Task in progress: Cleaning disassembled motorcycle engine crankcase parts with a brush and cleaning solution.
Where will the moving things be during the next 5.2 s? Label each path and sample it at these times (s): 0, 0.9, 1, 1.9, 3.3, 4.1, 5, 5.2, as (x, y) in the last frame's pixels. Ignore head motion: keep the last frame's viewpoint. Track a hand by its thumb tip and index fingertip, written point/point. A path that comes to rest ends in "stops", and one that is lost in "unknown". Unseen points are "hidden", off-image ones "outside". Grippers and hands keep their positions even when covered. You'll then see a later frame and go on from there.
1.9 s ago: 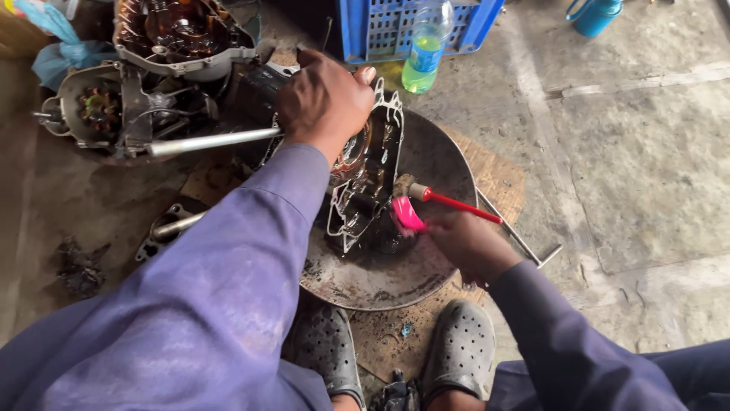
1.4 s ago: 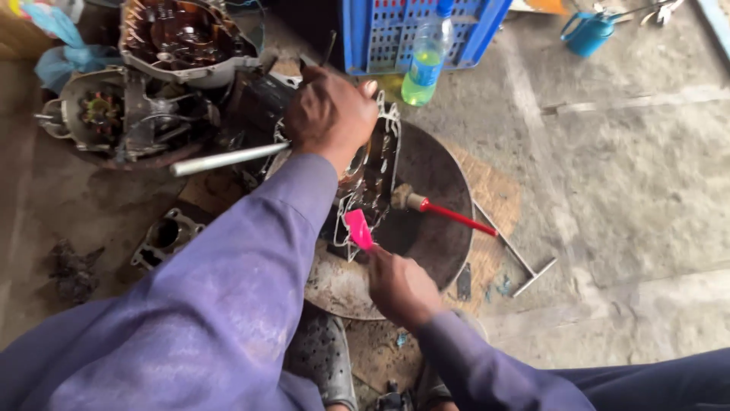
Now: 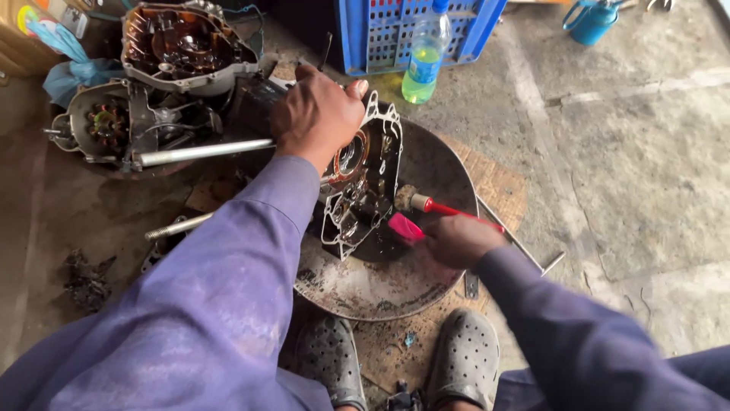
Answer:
metal crankcase half with long studs: (356, 177) (349, 175) (351, 176) (352, 181) (350, 170) (353, 176) (340, 180) (341, 178)
pink scrub brush: (415, 232) (420, 190) (416, 153) (410, 190) (410, 195) (411, 219) (402, 152) (403, 161)
left hand: (358, 81)/(303, 82) (348, 73)/(296, 82) (345, 76)/(301, 79) (354, 82)/(337, 97) (350, 71)/(306, 83) (359, 80)/(300, 64) (344, 82)/(296, 81) (337, 82)/(293, 84)
right hand: (430, 241)/(427, 244) (440, 212)/(435, 207) (444, 192)/(436, 162) (441, 200)/(429, 169) (430, 211)/(420, 186) (414, 231)/(427, 243) (406, 166)/(407, 146) (406, 169)/(407, 157)

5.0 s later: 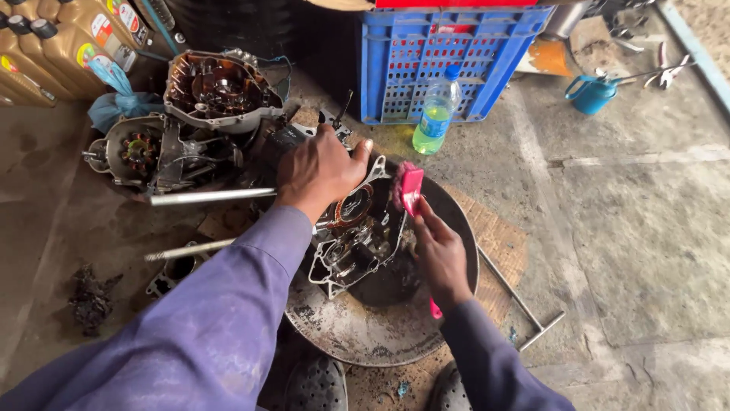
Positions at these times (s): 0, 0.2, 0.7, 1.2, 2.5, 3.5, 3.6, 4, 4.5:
metal crankcase half with long studs: (354, 228) (355, 227) (363, 223) (359, 231) (370, 222) (364, 230) (365, 225) (367, 226) (362, 231)
pink scrub brush: (413, 205) (413, 213) (416, 216) (408, 205) (422, 271) (395, 206) (412, 193) (438, 181) (433, 193)
left hand: (366, 144)/(324, 138) (359, 143)/(321, 140) (374, 141)/(334, 141) (375, 143)/(333, 143) (390, 137)/(332, 124) (378, 135)/(367, 158) (369, 133)/(337, 123) (381, 136)/(363, 139) (383, 142)/(361, 151)
right hand: (416, 220)/(418, 200) (416, 221)/(418, 210) (415, 220)/(419, 208) (408, 217)/(414, 203) (423, 279)/(431, 281) (407, 215)/(406, 211) (413, 198)/(417, 198) (430, 189)/(434, 200) (429, 200)/(439, 198)

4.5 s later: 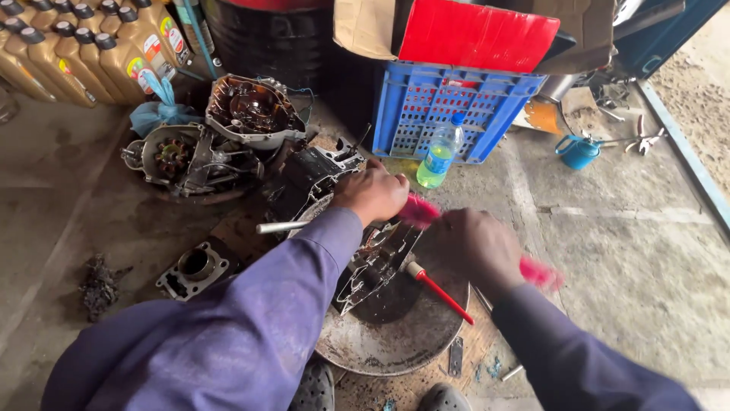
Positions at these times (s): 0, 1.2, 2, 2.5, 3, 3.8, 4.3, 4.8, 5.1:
metal crankcase half with long studs: (372, 251) (379, 244) (377, 240) (378, 238) (373, 236) (372, 242) (376, 244) (402, 246) (410, 248)
pink scrub brush: (439, 224) (392, 260) (379, 303) (385, 290) (370, 299) (386, 298) (422, 293) (503, 277) (490, 253)
left hand: (400, 174)/(378, 179) (396, 165)/(372, 173) (387, 157)/(364, 169) (384, 158)/(371, 171) (377, 156)/(364, 169) (387, 160)/(367, 175) (391, 162)/(371, 172) (441, 206)/(425, 180) (439, 213)/(419, 214)
right hand: (436, 229)/(444, 229) (401, 269)/(403, 262) (387, 310)/(394, 305) (389, 293)/(396, 283) (377, 305)/(382, 303) (390, 298)/(393, 291) (414, 294)/(443, 298) (511, 289)/(525, 297) (493, 267)/(492, 270)

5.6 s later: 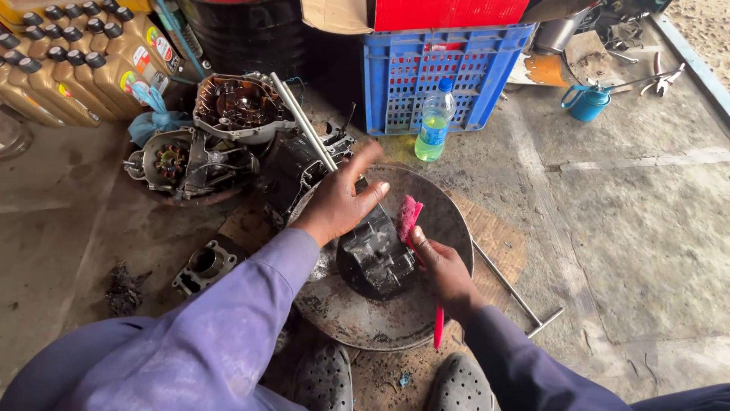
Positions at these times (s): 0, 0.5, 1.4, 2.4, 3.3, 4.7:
metal crankcase half with long studs: (370, 245) (357, 237) (348, 226) (343, 226) (344, 223) (354, 223)
pink scrub brush: (414, 234) (389, 266) (431, 260) (413, 263) (417, 254) (377, 209)
left hand: (384, 186)/(377, 147) (378, 194)/(359, 189) (342, 202)/(322, 177) (324, 207)/(315, 171) (345, 159)/(317, 155) (329, 173)/(321, 176)
right hand: (416, 234)/(402, 252) (389, 276)/(380, 272) (438, 278)/(438, 288) (425, 273)/(427, 291) (432, 271)/(443, 272) (404, 250)/(395, 211)

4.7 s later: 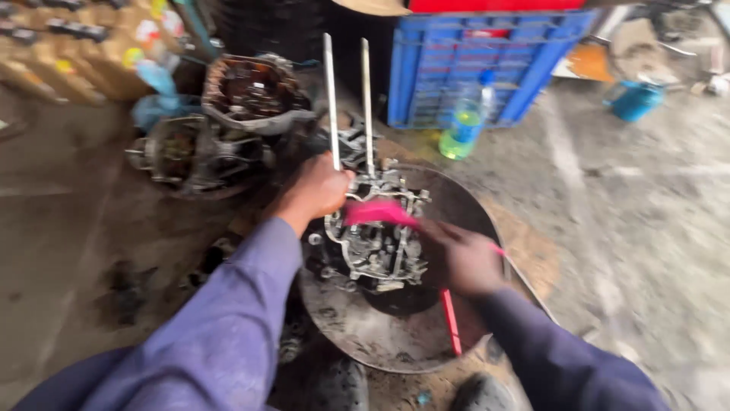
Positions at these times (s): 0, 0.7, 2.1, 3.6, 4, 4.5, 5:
pink scrub brush: (399, 217) (404, 211) (433, 281) (396, 235) (395, 223) (389, 250) (422, 273)
left hand: (348, 175)/(338, 177) (352, 179)/(350, 177) (353, 164)/(345, 155) (345, 163)/(337, 168) (345, 161)/(335, 158) (340, 158)/(331, 158) (344, 162)/(342, 158)
right hand: (427, 263)/(419, 221) (427, 238)/(419, 217) (437, 292)/(441, 289) (404, 256)/(407, 250) (399, 260)/(400, 234) (401, 269)/(399, 251) (423, 290)/(426, 292)

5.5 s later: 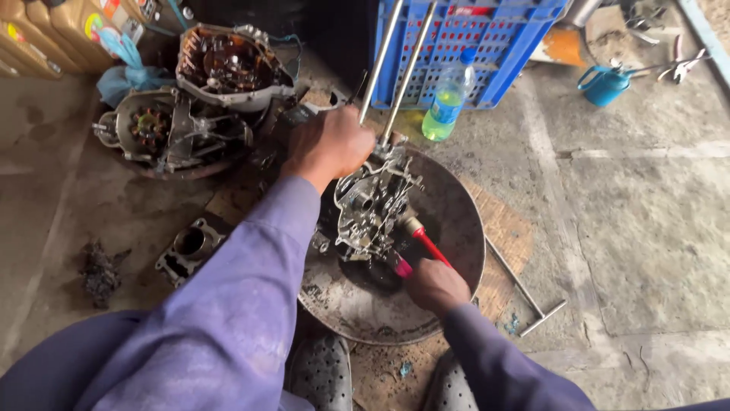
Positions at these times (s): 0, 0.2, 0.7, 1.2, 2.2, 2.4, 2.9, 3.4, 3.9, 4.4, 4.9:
pink scrub brush: (405, 269) (429, 260) (358, 216) (367, 236) (359, 218) (366, 231) (362, 237) (387, 243) (360, 233) (412, 260) (397, 266)
left hand: (362, 134)/(354, 127) (356, 136)/(342, 116) (357, 129)/(349, 119) (357, 132)/(337, 113) (369, 131)/(354, 126) (356, 126)/(344, 122) (357, 129)/(351, 122) (349, 128)/(341, 124) (327, 133)/(320, 128) (335, 129)/(329, 128) (343, 129)/(337, 119)
right hand: (415, 276)/(422, 281) (448, 281)/(455, 288) (371, 230)/(362, 240) (382, 245)/(383, 245) (372, 237)/(371, 239) (380, 240)/(381, 241) (379, 249)/(381, 249) (400, 249)/(397, 249) (374, 241)/(374, 240) (424, 257)/(427, 260) (413, 278)/(413, 278)

